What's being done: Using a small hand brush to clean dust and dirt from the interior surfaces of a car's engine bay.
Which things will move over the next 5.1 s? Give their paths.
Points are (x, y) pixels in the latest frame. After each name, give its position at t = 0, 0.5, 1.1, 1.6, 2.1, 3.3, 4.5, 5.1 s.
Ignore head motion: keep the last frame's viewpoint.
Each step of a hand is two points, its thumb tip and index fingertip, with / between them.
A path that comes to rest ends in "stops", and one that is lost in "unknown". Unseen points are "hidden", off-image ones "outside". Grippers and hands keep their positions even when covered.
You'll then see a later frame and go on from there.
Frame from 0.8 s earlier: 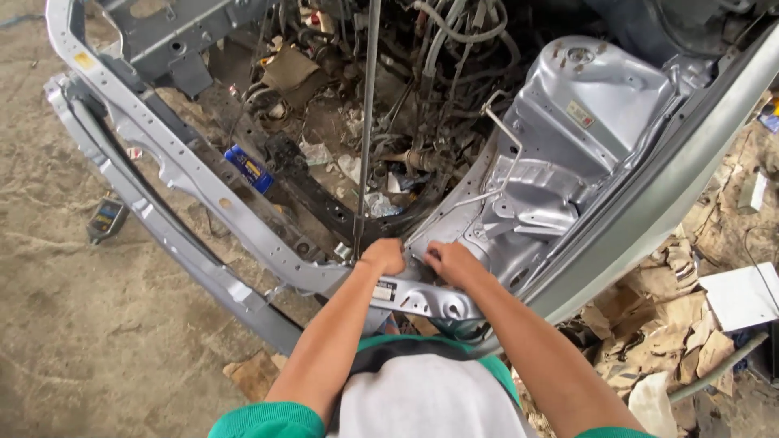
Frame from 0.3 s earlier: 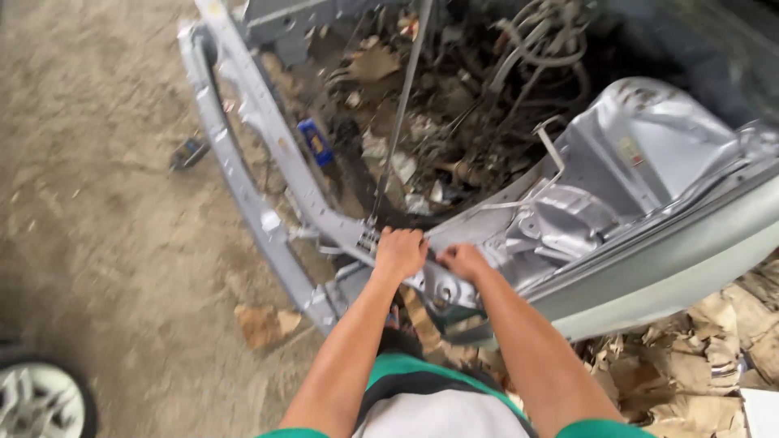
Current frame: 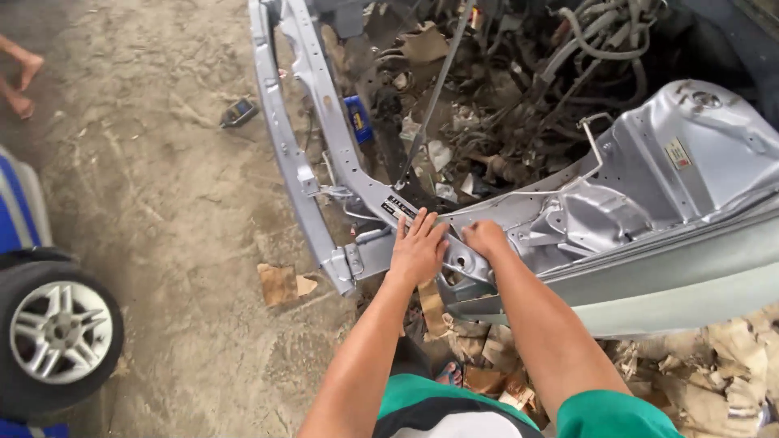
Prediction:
small paintbrush with a purple-tipped handle: (461, 235) (464, 224) (461, 227) (459, 231) (460, 224) (453, 208) (482, 172) (411, 262)
left hand: (445, 243)/(445, 227) (435, 247)/(443, 228) (445, 216)/(426, 219) (437, 202)/(434, 204) (443, 182)/(437, 195) (450, 163)/(439, 177) (431, 210)/(426, 216) (381, 218)/(390, 221)
right hand: (462, 229)/(467, 234) (457, 225)/(463, 222) (455, 233)/(469, 244) (456, 224)/(457, 229) (464, 217)/(466, 227) (449, 210)/(445, 208) (487, 174)/(492, 169) (406, 277)/(410, 266)

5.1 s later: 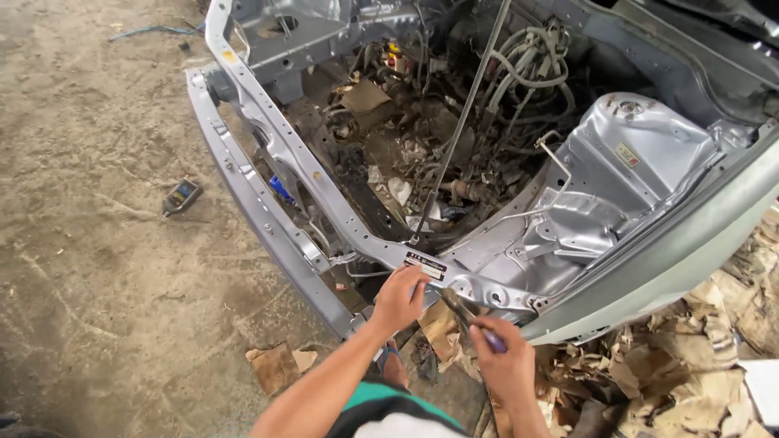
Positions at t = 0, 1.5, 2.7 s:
small paintbrush with a purple-tipped handle: (472, 320) (403, 301) (375, 310)
left hand: (421, 283)/(429, 283) (341, 332)/(355, 309) (331, 329)/(347, 306)
right hand: (473, 336)/(472, 324) (392, 310)/(406, 303) (376, 312)/(384, 315)

